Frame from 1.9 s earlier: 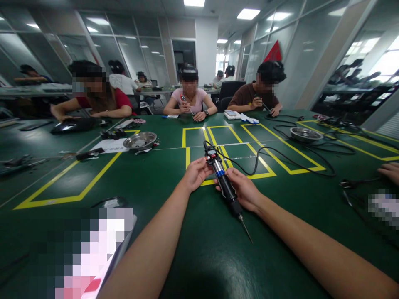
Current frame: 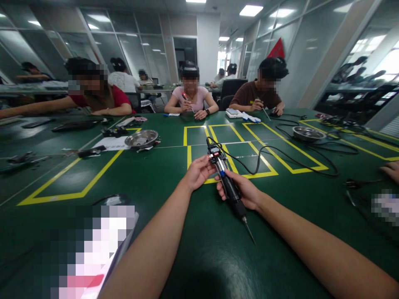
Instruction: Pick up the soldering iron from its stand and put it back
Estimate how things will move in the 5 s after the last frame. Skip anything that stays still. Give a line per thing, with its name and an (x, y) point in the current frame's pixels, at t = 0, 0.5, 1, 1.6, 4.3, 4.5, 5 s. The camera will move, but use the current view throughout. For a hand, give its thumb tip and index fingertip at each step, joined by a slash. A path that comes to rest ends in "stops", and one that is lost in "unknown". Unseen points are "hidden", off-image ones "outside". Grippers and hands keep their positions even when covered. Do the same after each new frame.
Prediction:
black corded electric screwdriver (soldering-iron-like tool): (228, 184) (228, 184) (227, 186) (227, 186) (297, 149) (269, 159) (223, 182)
right hand: (226, 172)/(217, 180) (225, 173)/(218, 178) (226, 173)/(225, 177) (227, 173)/(230, 170) (287, 151)/(288, 152) (261, 157)/(259, 154) (220, 176)/(217, 173)

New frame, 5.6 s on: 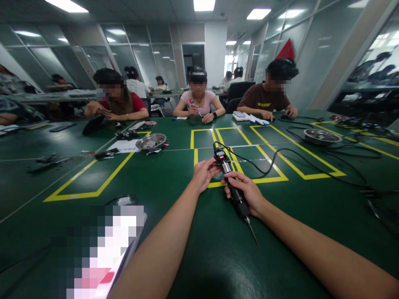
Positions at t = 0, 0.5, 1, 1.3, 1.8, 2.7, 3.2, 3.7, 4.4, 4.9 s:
black corded electric screwdriver (soldering-iron-like tool): (233, 184) (233, 185) (233, 184) (233, 184) (233, 183) (233, 185) (236, 185) (260, 172) (326, 150) (321, 153)
right hand: (230, 179)/(226, 176) (231, 179)/(227, 177) (231, 180)/(227, 177) (231, 180)/(227, 177) (231, 180)/(227, 177) (228, 187)/(220, 182) (228, 190)/(226, 184) (252, 173)/(250, 169) (312, 153)/(320, 149) (318, 158)/(319, 160)

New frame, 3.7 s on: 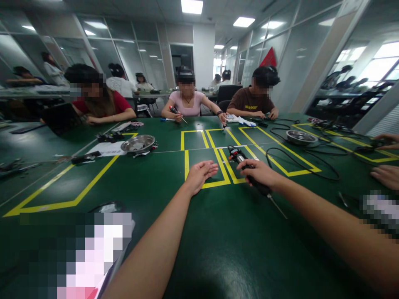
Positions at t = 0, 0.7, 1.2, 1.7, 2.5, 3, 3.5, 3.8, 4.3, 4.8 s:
black corded electric screwdriver (soldering-iron-like tool): (249, 172) (305, 150) (302, 153) (280, 159) (225, 186) stops
left hand: (212, 164)/(214, 163) (211, 165)/(214, 163) (211, 165)/(214, 163) (210, 165)/(214, 163) (209, 163)/(207, 166) stops
right hand: (242, 174)/(240, 170) (294, 153)/(300, 149) (299, 157)/(300, 159) (274, 152)/(273, 159) (222, 178)/(220, 184) stops

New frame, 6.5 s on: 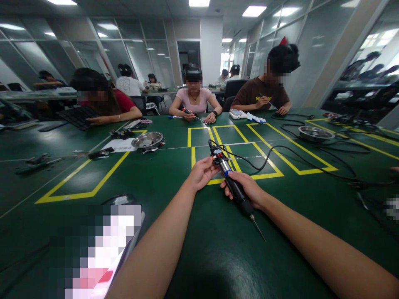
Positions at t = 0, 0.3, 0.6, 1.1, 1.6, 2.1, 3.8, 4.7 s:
black corded electric screwdriver (soldering-iron-like tool): (231, 179) (231, 179) (231, 180) (232, 180) (249, 167) (323, 143) (298, 154) (228, 182)
left hand: (213, 160)/(216, 158) (213, 160)/(216, 158) (214, 160)/(217, 158) (215, 160)/(219, 159) (219, 164)/(220, 160) (218, 164)/(219, 160) (217, 163)/(219, 160) (207, 153)/(214, 158)
right hand: (229, 173)/(226, 181) (229, 175)/(222, 178) (230, 173)/(224, 177) (230, 173)/(224, 175) (244, 159)/(244, 162) (311, 148)/(320, 147) (287, 153)/(293, 155) (224, 174)/(222, 179)

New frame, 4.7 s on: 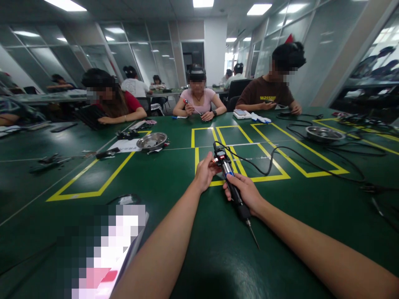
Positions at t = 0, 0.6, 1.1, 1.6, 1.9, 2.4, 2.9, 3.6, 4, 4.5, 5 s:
black corded electric screwdriver (soldering-iron-like tool): (233, 184) (233, 183) (233, 183) (233, 183) (233, 184) (253, 174) (287, 163) (329, 149) (278, 160) (230, 182) (232, 184)
left hand: (211, 153)/(218, 159) (215, 158)/(215, 160) (215, 158)/(215, 159) (216, 159)/(218, 158) (215, 159)/(219, 158) (224, 164)/(223, 159) (223, 165)/(222, 161) (223, 165)/(223, 162) (219, 160)/(220, 164) (212, 154)/(216, 160) (216, 158)/(216, 159)
right hand: (229, 175)/(227, 180) (230, 174)/(228, 179) (231, 174)/(228, 180) (231, 175)/(229, 181) (231, 175)/(229, 181) (247, 165)/(247, 168) unknown

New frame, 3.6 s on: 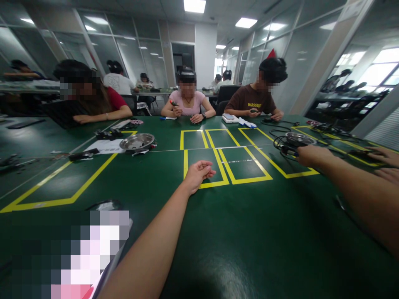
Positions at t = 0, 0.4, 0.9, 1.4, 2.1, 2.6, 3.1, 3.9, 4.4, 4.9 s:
black corded electric screwdriver (soldering-iron-like tool): (304, 153) (262, 162) (218, 184) (220, 186) (222, 184) (222, 185) (221, 185) (222, 184) (273, 168) (315, 148)
left hand: (212, 167)/(212, 165) (208, 162)/(209, 166) (201, 157)/(205, 162) (205, 160)/(205, 162) (205, 162)/(206, 162) (205, 162)/(207, 161) (205, 161)/(209, 159) (207, 161)/(211, 159) (211, 166)/(211, 163) (210, 166)/(211, 163)
right hand: (296, 160)/(300, 158) (255, 158)/(256, 160) (213, 176)/(212, 181) (217, 176)/(215, 181) (220, 176)/(217, 181) (220, 177)/(218, 183) (225, 170)/(214, 179) (221, 174)/(214, 179) (263, 163)/(267, 168) (307, 152)/(314, 150)

